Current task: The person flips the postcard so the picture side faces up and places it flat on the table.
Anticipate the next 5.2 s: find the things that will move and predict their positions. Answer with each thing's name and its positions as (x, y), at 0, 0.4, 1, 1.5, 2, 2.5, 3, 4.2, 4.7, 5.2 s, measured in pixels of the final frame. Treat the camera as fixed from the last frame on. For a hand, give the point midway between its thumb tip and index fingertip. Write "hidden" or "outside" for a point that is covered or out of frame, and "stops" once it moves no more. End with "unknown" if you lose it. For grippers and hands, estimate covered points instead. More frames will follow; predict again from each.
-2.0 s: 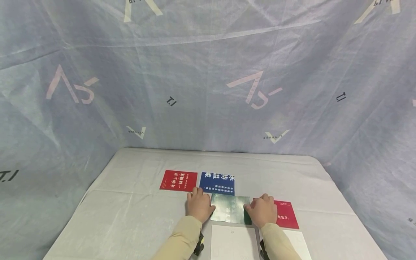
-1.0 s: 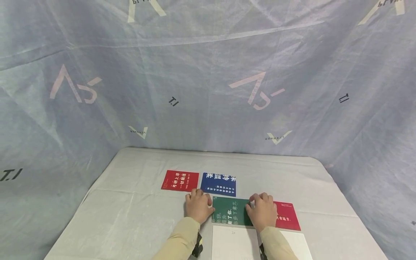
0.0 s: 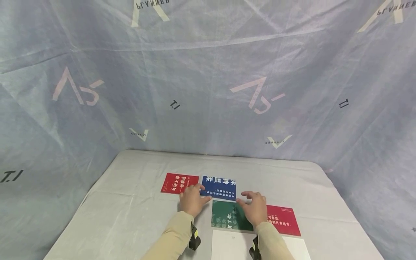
blue postcard with white back: (218, 188) (218, 188) (219, 187) (219, 187) (219, 187) (220, 186) (220, 186) (223, 182) (229, 180) (233, 181)
left hand: (208, 195) (207, 189) (206, 189) (206, 190) (207, 189) (206, 186) (206, 186) (207, 184) (211, 184) (216, 184)
right hand: (241, 198) (237, 193) (234, 190) (234, 191) (234, 191) (236, 190) (234, 192) (239, 188) (246, 186) (251, 185)

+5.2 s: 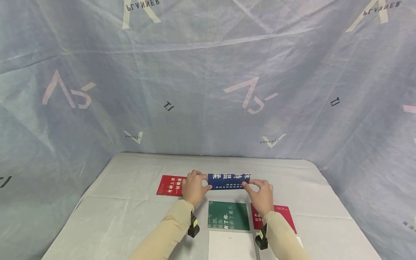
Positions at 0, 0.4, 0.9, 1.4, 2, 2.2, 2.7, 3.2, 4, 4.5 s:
blue postcard with white back: (229, 181) (232, 182) (235, 187) (236, 189) (240, 190) (242, 190) (249, 188) (256, 189) (263, 188) (266, 189)
left hand: (211, 185) (214, 185) (216, 187) (215, 187) (222, 190) (224, 190) (231, 190) (238, 189) (244, 188) (247, 189)
right hand: (247, 184) (254, 184) (255, 185) (257, 187) (261, 189) (262, 190) (267, 191) (275, 191) (281, 190) (284, 192)

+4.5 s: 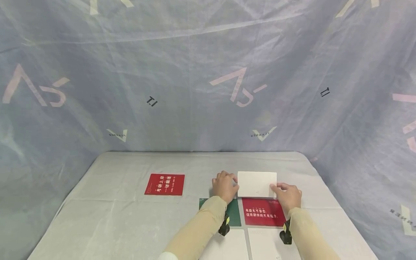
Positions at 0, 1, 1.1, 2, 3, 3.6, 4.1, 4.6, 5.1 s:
left hand: (238, 185) (241, 186) (240, 186) (239, 187) (230, 177) (212, 176) (197, 176) (182, 177) (167, 181)
right hand: (275, 186) (276, 188) (275, 188) (272, 186) (259, 181) (250, 180) (237, 178) (221, 180) (203, 183)

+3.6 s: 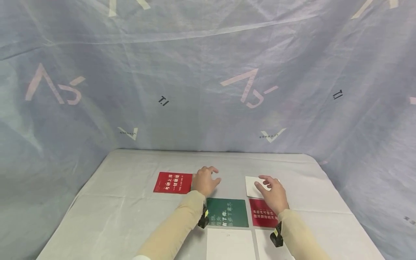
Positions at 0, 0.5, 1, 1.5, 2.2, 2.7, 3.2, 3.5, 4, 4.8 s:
red postcard with white back: (174, 183) (174, 183) (174, 183) (174, 183) (174, 182) (174, 183) (174, 181) (174, 182) (175, 183) (188, 177)
left hand: (220, 176) (205, 175) (191, 177) (176, 180) (161, 186) (161, 188) (160, 185) (161, 186) (161, 186) (171, 178)
right hand: (259, 181) (246, 179) (229, 181) (211, 182) (194, 188) (190, 190) (190, 190) (190, 192) (192, 190) (205, 183)

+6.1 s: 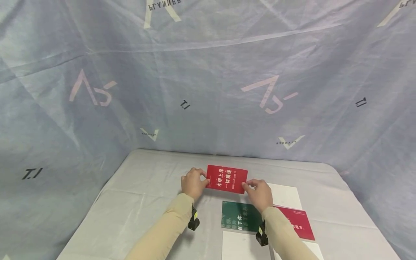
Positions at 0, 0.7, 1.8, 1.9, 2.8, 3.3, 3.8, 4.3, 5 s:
red postcard with white back: (227, 179) (234, 180) (233, 186) (233, 185) (239, 183) (240, 183) (240, 185) stops
left hand: (209, 180) (215, 180) (213, 180) (215, 181) (222, 181) (223, 183) (224, 185) stops
right hand: (245, 187) (254, 184) (253, 185) (252, 185) (257, 185) (259, 187) (259, 189) stops

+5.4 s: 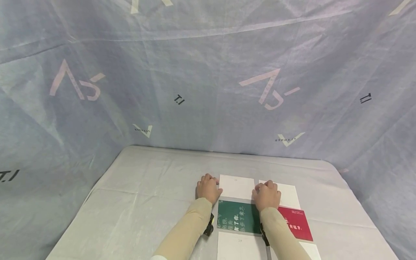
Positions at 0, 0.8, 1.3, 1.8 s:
left hand: (221, 188) (219, 186) (213, 180) (206, 178)
right hand: (256, 191) (256, 185) (260, 181) (265, 181)

